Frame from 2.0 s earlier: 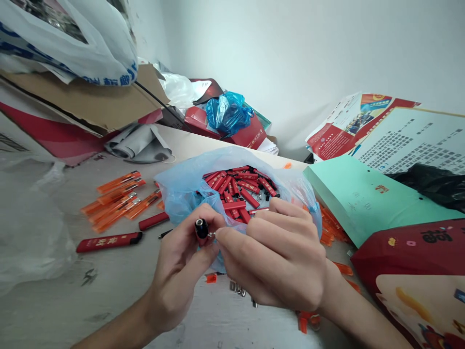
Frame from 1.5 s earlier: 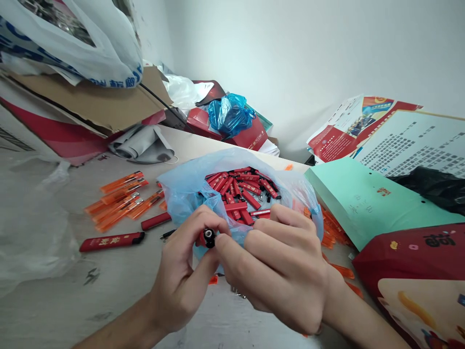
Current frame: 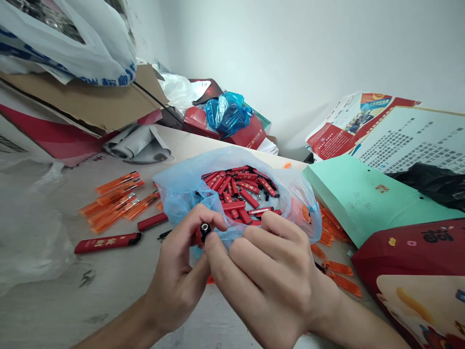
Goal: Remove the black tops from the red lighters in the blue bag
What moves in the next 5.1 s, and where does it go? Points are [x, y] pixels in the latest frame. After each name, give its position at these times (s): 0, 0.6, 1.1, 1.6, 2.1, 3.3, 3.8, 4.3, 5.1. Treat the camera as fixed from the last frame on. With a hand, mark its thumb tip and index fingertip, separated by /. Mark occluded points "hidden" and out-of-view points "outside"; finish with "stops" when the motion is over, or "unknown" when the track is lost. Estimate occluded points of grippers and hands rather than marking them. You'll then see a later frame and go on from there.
red lighter with black top: [203, 234] [216, 236] [200, 230] [197, 230] [203, 226] [212, 226] [214, 225] [208, 237] [214, 238]
small metal pin: hidden hidden [226, 233] [219, 236] [218, 230] hidden hidden [230, 220] [287, 210]
left hand: [216, 237]/[223, 236] [223, 240]/[233, 243] [210, 235]/[218, 240] [205, 238]/[218, 244] [207, 233]/[210, 246] [222, 224]/[225, 244] [218, 227]/[218, 243] [204, 221]/[211, 252] [212, 219]/[217, 246]
right hand: [230, 270]/[211, 253] [237, 242]/[251, 271] [236, 235]/[254, 266] [230, 235]/[247, 264] [227, 229]/[242, 251] [234, 220]/[245, 240] [232, 223]/[250, 249] [244, 215]/[246, 240] [293, 212]/[291, 217]

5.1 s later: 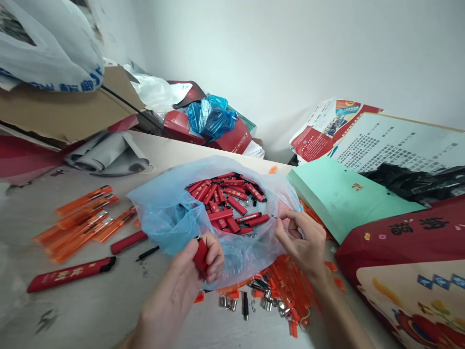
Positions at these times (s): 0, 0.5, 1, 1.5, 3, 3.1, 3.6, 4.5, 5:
red lighter with black top: [201, 256] [200, 243] [204, 246] [217, 260] [239, 278] [237, 278] [229, 273] [213, 255] [212, 255]
small metal pin: [275, 217] [277, 223] [278, 222] [269, 258] [262, 267] [263, 265] [274, 248] [276, 242] [275, 243]
left hand: [198, 236]/[205, 264] [205, 223]/[196, 259] [206, 229]/[212, 246] [217, 242]/[228, 264] [250, 282]/[246, 266] [249, 283]/[246, 268] [238, 276]/[234, 273] [221, 263]/[220, 223] [223, 263]/[216, 224]
right hand: [280, 219]/[279, 224] [283, 223]/[281, 227] [283, 225]/[281, 228] [272, 257]/[270, 262] [270, 264]/[266, 274] [271, 263]/[267, 274] [280, 251]/[278, 257] [284, 243]/[282, 250] [282, 243]/[281, 250]

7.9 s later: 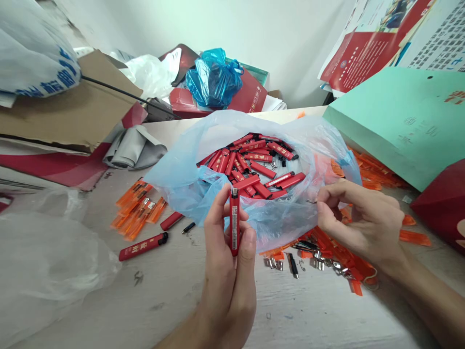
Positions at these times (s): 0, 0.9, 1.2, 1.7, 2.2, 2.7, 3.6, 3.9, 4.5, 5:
red lighter with black top: [234, 222] [234, 222] [235, 222] [235, 222] [237, 222] [267, 231] [273, 250] [276, 244] [273, 240] [274, 224]
small metal pin: [312, 202] [311, 202] [311, 202] [311, 202] [311, 202] [312, 204] [298, 242] [297, 229] [302, 211] [304, 213]
left hand: [250, 227]/[229, 191] [251, 228]/[230, 192] [250, 228]/[230, 192] [251, 228]/[230, 192] [249, 229]/[229, 192] [262, 225]/[272, 251] [277, 228]/[283, 263] [277, 233]/[284, 218] [285, 247]/[278, 243] [273, 237]/[260, 248]
right hand: [323, 203]/[323, 214] [322, 204]/[323, 213] [322, 204]/[323, 213] [323, 204]/[322, 213] [322, 204]/[321, 213] [323, 206]/[324, 214] [309, 237]/[307, 250] [308, 228]/[306, 239] [311, 214]/[314, 221] [304, 213]/[310, 223]

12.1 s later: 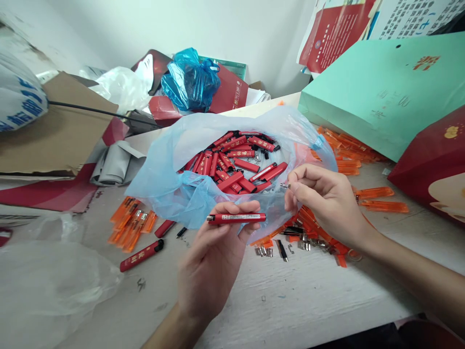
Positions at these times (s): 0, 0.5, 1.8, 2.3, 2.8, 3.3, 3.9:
red lighter with black top: [237, 218] [237, 218] [215, 232] [217, 237] [233, 235] [252, 229] [255, 230]
small metal pin: [285, 185] [285, 185] [285, 186] [285, 186] [285, 186] [272, 229] [270, 230]
left hand: [228, 220]/[238, 214] [229, 220]/[237, 213] [203, 223]/[230, 249] [215, 234]/[219, 258] [236, 232]/[241, 251] [258, 229]/[266, 240] [268, 233]/[269, 243]
right hand: [288, 188]/[292, 195] [288, 190]/[292, 195] [288, 192]/[292, 195] [287, 190]/[292, 196] [288, 195]/[292, 197] [285, 227]/[284, 239] [281, 225]/[285, 238]

